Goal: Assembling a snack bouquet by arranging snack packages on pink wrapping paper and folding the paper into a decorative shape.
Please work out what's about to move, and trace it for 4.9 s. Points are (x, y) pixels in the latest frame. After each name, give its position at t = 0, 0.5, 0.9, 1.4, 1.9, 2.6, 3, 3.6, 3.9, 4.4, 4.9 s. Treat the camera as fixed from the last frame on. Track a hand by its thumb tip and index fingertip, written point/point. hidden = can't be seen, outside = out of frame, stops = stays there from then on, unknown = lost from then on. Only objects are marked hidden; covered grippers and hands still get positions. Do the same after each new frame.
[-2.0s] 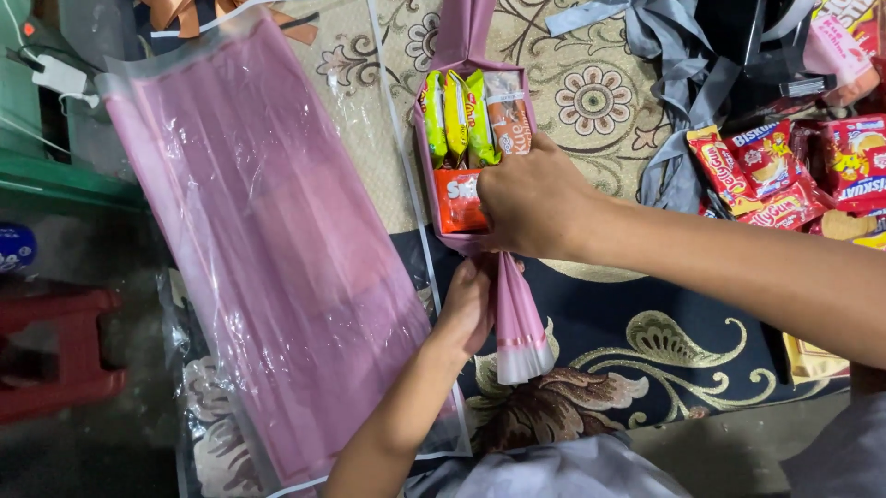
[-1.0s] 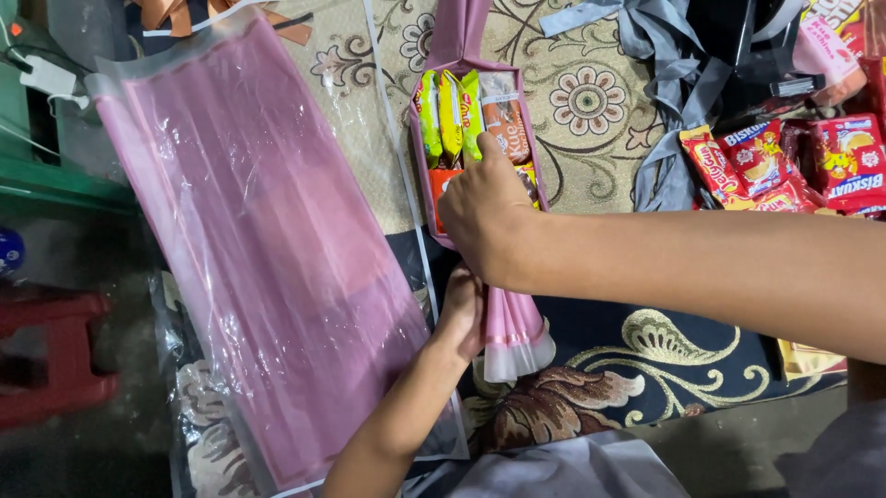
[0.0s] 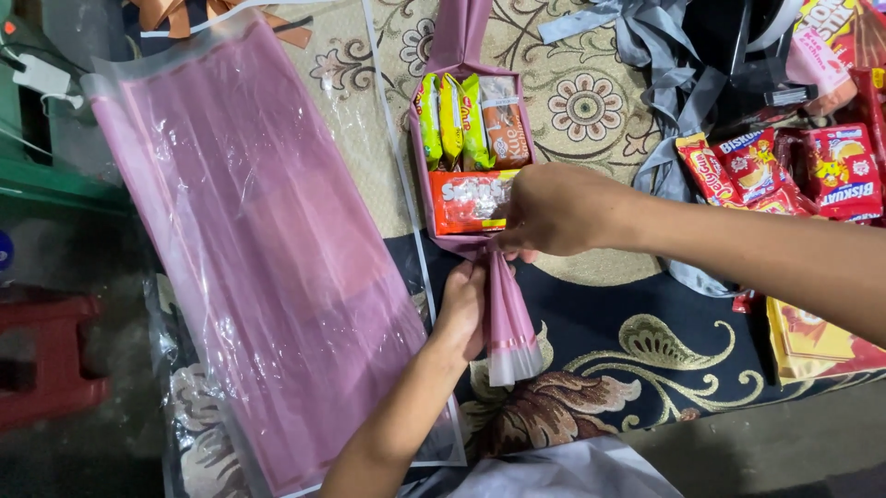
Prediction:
snack box wrapped in pink paper: (475, 159) (479, 154) (480, 153) (480, 146) (479, 141) (478, 134) (477, 139) (484, 135) stops
left hand: (488, 252)/(501, 255) (485, 247)/(497, 262) (486, 247)/(499, 258) (490, 247)/(506, 258) (497, 247)/(505, 258) (487, 244)/(497, 242) (488, 247)/(491, 240) (494, 254)/(497, 253) (508, 265)/(506, 255) (497, 262)/(425, 216) (434, 233)/(399, 196)
right hand: (496, 244)/(509, 255) (533, 242)/(541, 265) (522, 261)/(519, 267) (508, 247)/(520, 254) (506, 237)/(510, 243) (514, 251)/(500, 248) (497, 256)/(499, 245) (493, 252)/(493, 253) (518, 243)/(514, 275) (533, 236)/(529, 246) (552, 170)/(552, 171)

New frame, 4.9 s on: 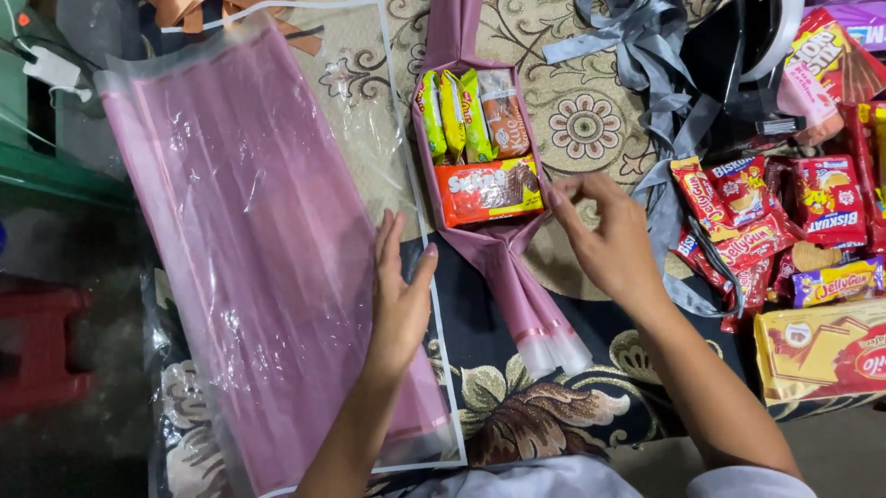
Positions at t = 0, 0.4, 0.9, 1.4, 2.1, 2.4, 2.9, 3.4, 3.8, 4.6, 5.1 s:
snack box wrapped in pink paper: (480, 149) (483, 159) (481, 160) (481, 170) (504, 164) (560, 127) (569, 126) (569, 137) (581, 124) (490, 131) (458, 152)
clear plastic sheet with white border: (312, 242) (312, 242) (318, 244) (333, 238) (358, 233) (409, 211) (459, 199) (470, 203) stops
left hand: (431, 246)/(398, 209) (450, 239)/(440, 209) (417, 272)/(413, 212) (442, 267)/(419, 239) (447, 280)/(424, 211) (497, 262)/(467, 190) (490, 218)/(477, 164) (492, 233)/(470, 179) (489, 228)/(457, 180) (409, 209)/(408, 172) (431, 217)/(397, 169)
right hand: (548, 191)/(547, 191) (537, 201)/(549, 153) (532, 220)/(528, 209) (523, 241)/(538, 192) (578, 223)/(558, 183) (633, 207)/(620, 156) (639, 194)/(622, 154) (637, 197)/(623, 143) (614, 189)/(665, 118) (522, 252)/(524, 178) (510, 235)/(519, 196)

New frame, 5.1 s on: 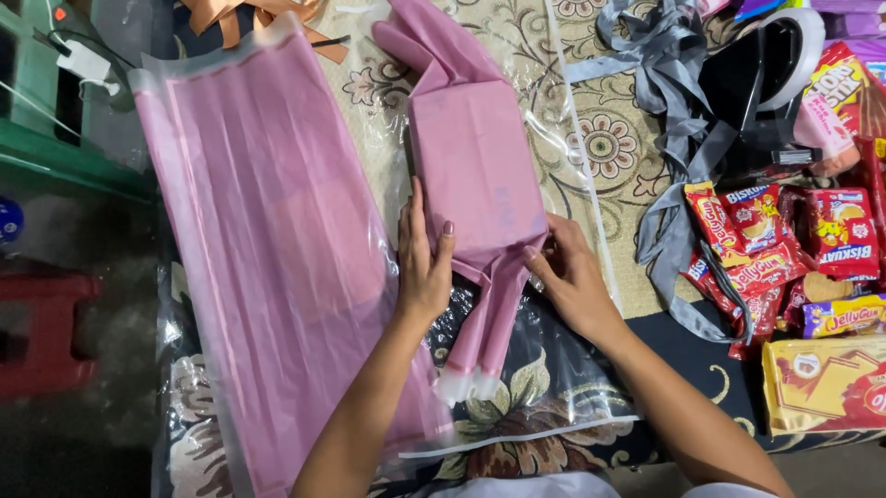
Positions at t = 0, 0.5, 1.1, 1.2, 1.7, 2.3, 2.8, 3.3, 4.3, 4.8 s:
snack box wrapped in pink paper: (476, 167) (470, 166) (483, 181) (490, 179) (492, 176) (486, 179) (487, 176) (485, 173) (481, 177) (490, 194)
left hand: (447, 230)/(415, 181) (415, 250)/(411, 200) (414, 240)/(413, 190) (422, 234)/(414, 188) (424, 232)/(414, 190) (475, 268)/(471, 256) (495, 267)/(487, 260) (493, 264)/(526, 256) (449, 302)/(401, 212) (451, 297)/(401, 214)
right hand: (523, 250)/(533, 212) (536, 225)/(531, 196) (532, 241)/(526, 220) (540, 242)/(533, 220) (541, 235)/(532, 210) (554, 246)/(567, 283) (474, 316)/(519, 269) (520, 331)/(505, 307) (487, 266)/(494, 262) (501, 287)/(506, 281)

